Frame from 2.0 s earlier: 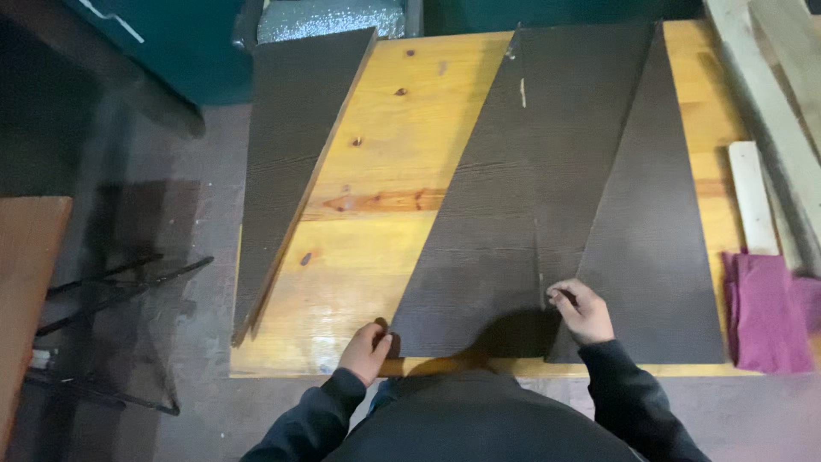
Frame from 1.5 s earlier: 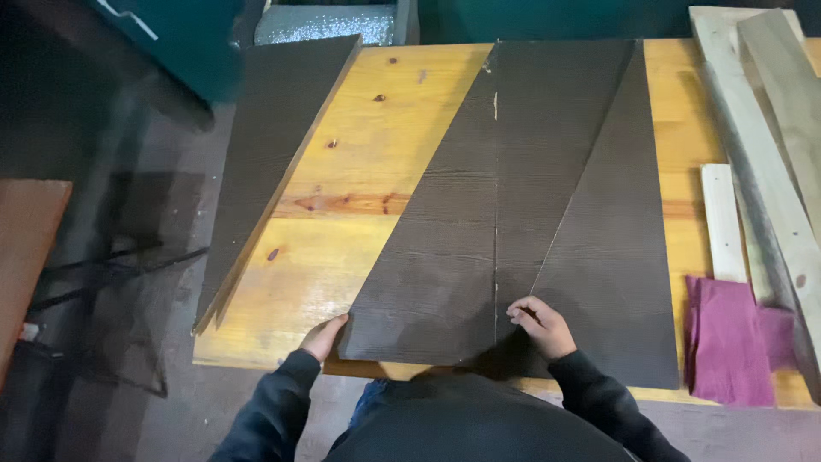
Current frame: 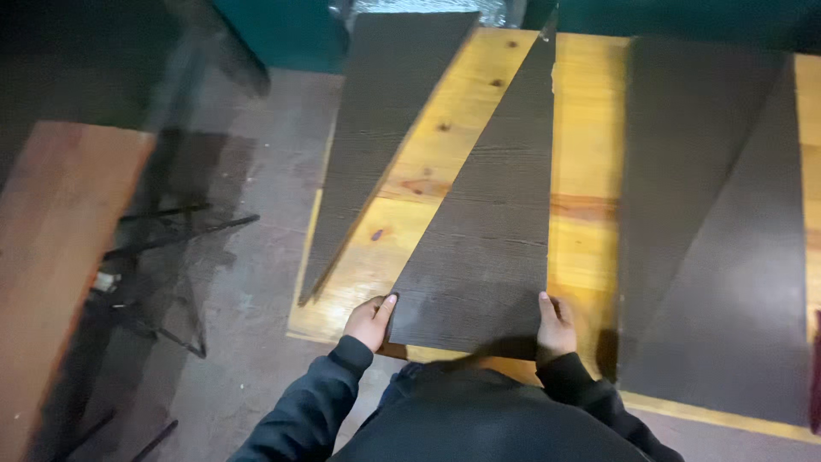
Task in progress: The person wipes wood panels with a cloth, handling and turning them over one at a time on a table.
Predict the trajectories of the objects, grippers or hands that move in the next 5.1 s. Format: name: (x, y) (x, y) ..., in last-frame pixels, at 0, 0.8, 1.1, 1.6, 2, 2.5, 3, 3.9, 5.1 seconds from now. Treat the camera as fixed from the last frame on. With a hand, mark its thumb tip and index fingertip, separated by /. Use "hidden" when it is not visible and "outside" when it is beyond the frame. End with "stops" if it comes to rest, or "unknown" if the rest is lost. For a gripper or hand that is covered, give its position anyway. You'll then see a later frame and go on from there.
dark brown triangular wood panel with chipped tip: (488, 241) (424, 232) (430, 220) (419, 222) (406, 221) (410, 229) stops
dark brown triangular wood panel: (680, 157) (680, 157) (680, 157) (680, 157) (680, 157) (680, 157) (680, 157) (680, 157) (651, 142)
left hand: (393, 295)/(393, 306) (311, 313)/(310, 311) (334, 268)/(311, 244) (326, 275)/(310, 250) (323, 280)/(308, 253) (320, 278)/(298, 250) (420, 295)/(431, 276) (590, 341)/(573, 331) (573, 321)/(558, 321)
right hand: (540, 291)/(538, 299) (483, 274)/(481, 277) (482, 278)/(480, 281) (465, 284)/(461, 285) (434, 298)/(439, 293) (442, 320)/(459, 283) (499, 335)/(494, 322) (714, 375)/(697, 369) (658, 204)/(654, 205)

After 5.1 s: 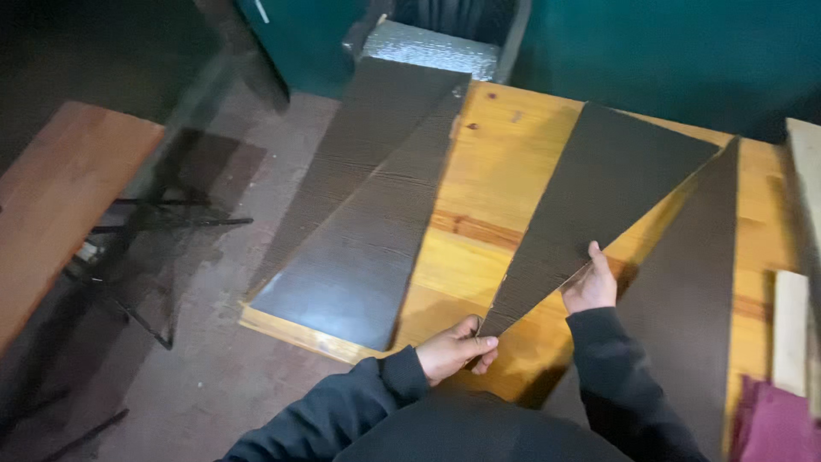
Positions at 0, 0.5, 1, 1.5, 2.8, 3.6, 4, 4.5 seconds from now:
dark brown triangular wood panel: (599, 195) (471, 159) (383, 137) (365, 139) (358, 137) stops
dark brown triangular wood panel: (670, 346) (670, 346) (670, 346) (670, 346) (670, 346) (670, 346) (651, 343) (632, 342)
left hand: (494, 341)/(482, 341) (331, 322)/(337, 315) (279, 295)/(286, 282) (265, 288)/(261, 285) (396, 327)/(405, 316) (533, 390)/(531, 384) (550, 383)/(519, 369) (543, 377)/(516, 384)
right hand: (588, 246)/(593, 251) (434, 218)/(463, 224) (358, 188)/(386, 193) (332, 193)/(362, 195) (514, 350)/(512, 353) (674, 426)/(717, 415) (702, 412)/(703, 410) (678, 411)/(671, 398)

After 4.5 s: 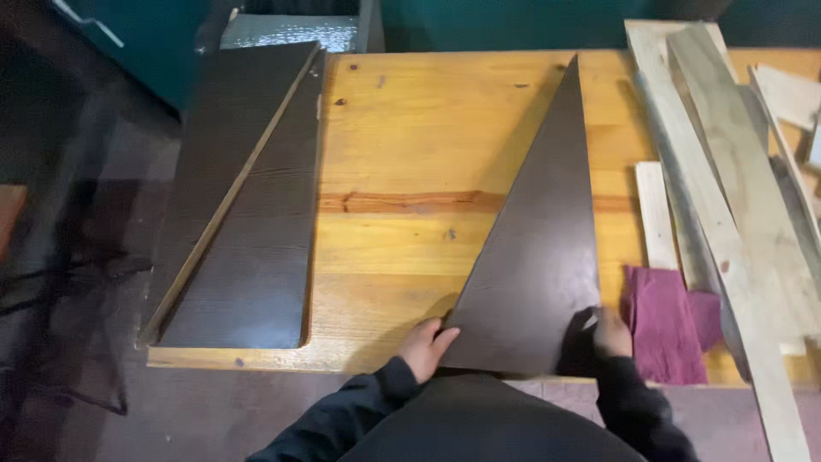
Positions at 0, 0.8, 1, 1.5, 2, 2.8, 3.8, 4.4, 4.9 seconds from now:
dark brown triangular wood panel: (539, 269) (312, 243) (286, 247) (250, 238) (248, 236) (234, 235) (254, 270) stops
left hand: (456, 328)/(436, 342) (229, 331)/(215, 347) (204, 329)/(199, 347) (203, 363)/(181, 314) (187, 345)/(171, 302) (198, 340)/(175, 295) (351, 332)/(336, 302) (414, 369)/(418, 354) (288, 344)/(359, 298)
right hand: (599, 317)/(593, 307) (391, 292)/(386, 294) (369, 289)/(368, 292) (341, 278)/(339, 278) (343, 275)/(348, 268) (318, 285)/(340, 264) (621, 348)/(600, 342) (554, 352)/(547, 339) outside/(705, 291)

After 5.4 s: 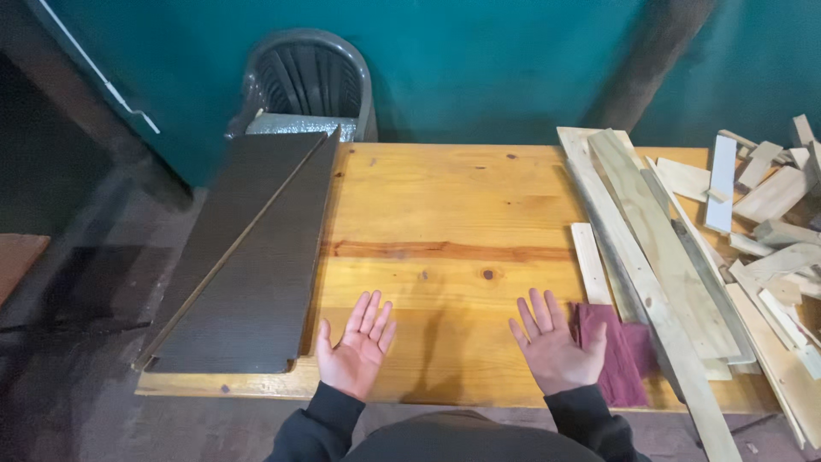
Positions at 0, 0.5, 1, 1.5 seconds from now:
left hand: (322, 318)/(368, 294) (324, 325)/(378, 303) (336, 324)/(383, 306) (431, 349)/(436, 310)
right hand: (603, 322)/(546, 293) (609, 323)/(553, 295) (600, 324)/(547, 299) (548, 327)/(553, 287)

